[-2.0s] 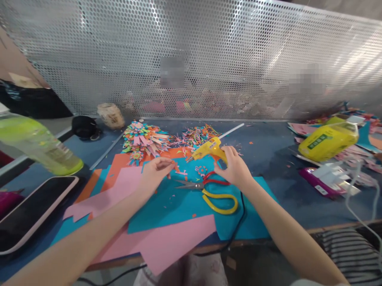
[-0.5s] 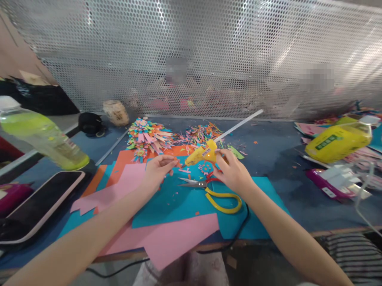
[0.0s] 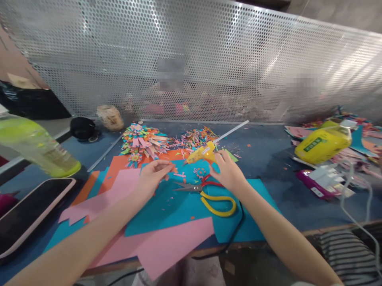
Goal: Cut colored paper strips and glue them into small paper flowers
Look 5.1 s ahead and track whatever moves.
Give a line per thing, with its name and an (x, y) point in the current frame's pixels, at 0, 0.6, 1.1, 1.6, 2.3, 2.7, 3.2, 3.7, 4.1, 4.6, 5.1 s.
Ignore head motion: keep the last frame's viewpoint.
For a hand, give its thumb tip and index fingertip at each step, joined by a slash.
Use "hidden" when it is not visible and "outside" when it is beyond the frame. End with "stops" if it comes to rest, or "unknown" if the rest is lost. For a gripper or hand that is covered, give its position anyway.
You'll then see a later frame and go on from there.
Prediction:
yellow hot glue gun: (205, 153) (221, 158) stops
pink and orange paper strip bundle: (174, 169) (176, 170) (177, 171) (177, 170) (178, 171) (179, 171) (179, 171) (179, 172) (181, 171) (185, 171) (186, 172)
left hand: (174, 165)/(171, 164) (177, 168)/(174, 166) (176, 168)/(173, 166) (176, 169)/(172, 165) (177, 169)/(173, 166) (177, 169)/(173, 166) (177, 169)/(173, 166) (179, 170)/(175, 167) (180, 169)/(177, 166) (183, 170)/(179, 166) (188, 171)/(182, 167)
right hand: (214, 165)/(212, 159) (201, 174)/(201, 168) (202, 172)/(199, 167) (203, 169)/(206, 165) (200, 174)/(200, 170) (201, 175)/(198, 169) (203, 173)/(201, 169) (203, 171)/(203, 169) (202, 171)/(203, 170) (199, 176)/(201, 172) (197, 177)/(202, 173)

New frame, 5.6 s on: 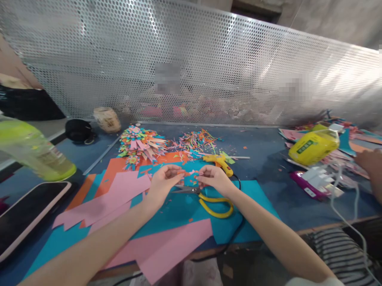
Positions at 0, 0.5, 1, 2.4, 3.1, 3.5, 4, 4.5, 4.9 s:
small blue and pink paper flower: (193, 175) (194, 175) (194, 175) (194, 176) (194, 176) (193, 176) (194, 177) (194, 181) (193, 185)
pink and orange paper strip bundle: (186, 174) (187, 175) (187, 175) (186, 176) (186, 176) (186, 176) (186, 176) (184, 183) (191, 186)
left hand: (185, 173)/(180, 169) (185, 174)/(180, 170) (186, 175)/(181, 170) (189, 179)/(186, 170) (190, 179)/(188, 171) (189, 179)/(187, 169) (189, 179)/(187, 170) (183, 175)/(185, 168) (190, 182)/(189, 175)
right hand: (196, 179)/(200, 176) (196, 178)/(200, 176) (196, 178)/(201, 175) (196, 180)/(200, 176) (196, 180)/(200, 177) (196, 179)/(199, 176) (196, 180)/(199, 177) (200, 178)/(199, 176) (199, 178)/(193, 171)

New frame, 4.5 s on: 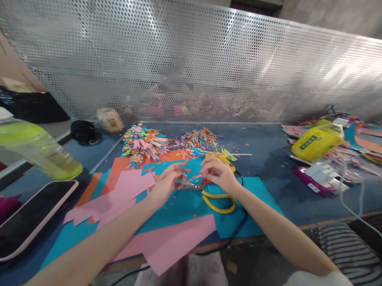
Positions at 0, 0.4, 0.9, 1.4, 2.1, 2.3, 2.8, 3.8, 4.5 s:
yellow hot glue gun: (222, 158) (222, 158) (222, 158) (222, 158) (222, 154) (218, 144) (205, 153) stops
small blue and pink paper flower: (197, 178) (196, 181) (194, 179) (194, 179) (184, 170) (181, 167) stops
pink and orange paper strip bundle: (187, 180) (194, 183) (193, 175) (194, 176) (182, 167) (180, 165) stops
left hand: (186, 172)/(187, 165) (193, 179)/(192, 172) (194, 179)/(189, 174) (193, 182)/(190, 176) (181, 170)/(180, 169) (179, 167)/(178, 167) stops
right hand: (203, 175)/(202, 173) (202, 175)/(196, 168) (195, 182)/(193, 169) (195, 185)/(192, 171) (220, 159)/(226, 155) (218, 157)/(223, 147) (213, 164)/(211, 156) (217, 163)/(214, 154) (217, 162)/(211, 154)

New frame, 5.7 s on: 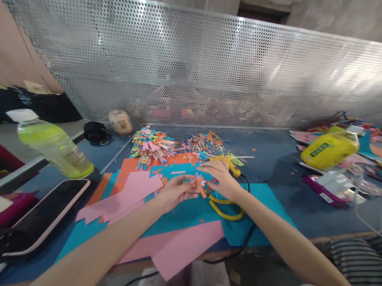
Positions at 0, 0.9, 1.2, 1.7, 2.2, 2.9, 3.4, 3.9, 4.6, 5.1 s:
small blue and pink paper flower: (199, 184) (201, 183) (202, 188) (204, 190) (205, 190) (206, 186) (207, 183) (207, 182) (202, 186) (202, 186)
left hand: (197, 181)/(196, 178) (194, 190)/(198, 175) (197, 193)/(200, 175) (197, 196)/(203, 189) (198, 196)/(204, 189) (186, 176)/(184, 157) (184, 171)/(179, 160) (187, 169)/(190, 171) (200, 188)/(196, 189) (199, 187)/(194, 190)
right hand: (206, 179)/(200, 169) (207, 189)/(206, 192) (209, 192)/(207, 193) (211, 190)/(206, 190) (212, 190)/(206, 190) (213, 189)/(209, 190) (212, 186)/(211, 187) (213, 185)/(210, 184) (212, 189)/(206, 184) (211, 190)/(206, 183)

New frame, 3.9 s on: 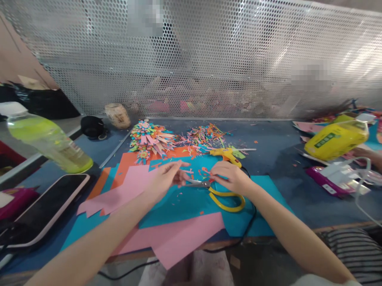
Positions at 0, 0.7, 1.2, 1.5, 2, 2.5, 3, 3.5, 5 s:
small blue and pink paper flower: (206, 175) (202, 179) (201, 179) (199, 181) (202, 177) (200, 180) stops
left hand: (185, 162)/(189, 165) (199, 181)/(195, 182) (198, 180)/(193, 183) (197, 183)/(194, 185) (193, 172)/(193, 167) (196, 176)/(197, 171) (195, 175)/(196, 169) (196, 176)/(196, 169) (196, 176)/(199, 171)
right hand: (212, 178)/(209, 177) (211, 182)/(206, 177) (210, 183)/(205, 176) (209, 186)/(202, 185) (207, 178)/(206, 177) (203, 182)/(203, 179) stops

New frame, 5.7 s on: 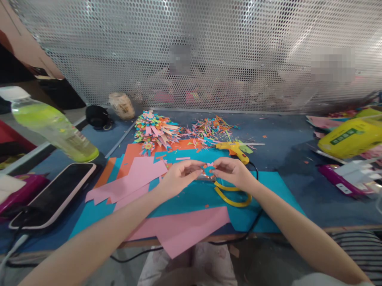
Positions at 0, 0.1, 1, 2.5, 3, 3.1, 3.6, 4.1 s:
small blue and pink paper flower: (208, 170) (209, 169) (208, 167) (215, 161) (213, 166) (212, 166) (204, 165) hidden
left hand: (203, 170)/(206, 165) (203, 173)/(206, 166) (196, 162)/(197, 156) (199, 165)/(198, 163) (199, 168)/(198, 165) (199, 169)/(198, 165) (200, 169)/(198, 163) (205, 170)/(198, 157)
right hand: (212, 172)/(212, 169) (212, 171)/(214, 167) (211, 170)/(214, 168) (220, 163)/(219, 159) (219, 164)/(216, 163) (219, 164)/(215, 164) (211, 169)/(205, 162) (208, 174)/(200, 169)

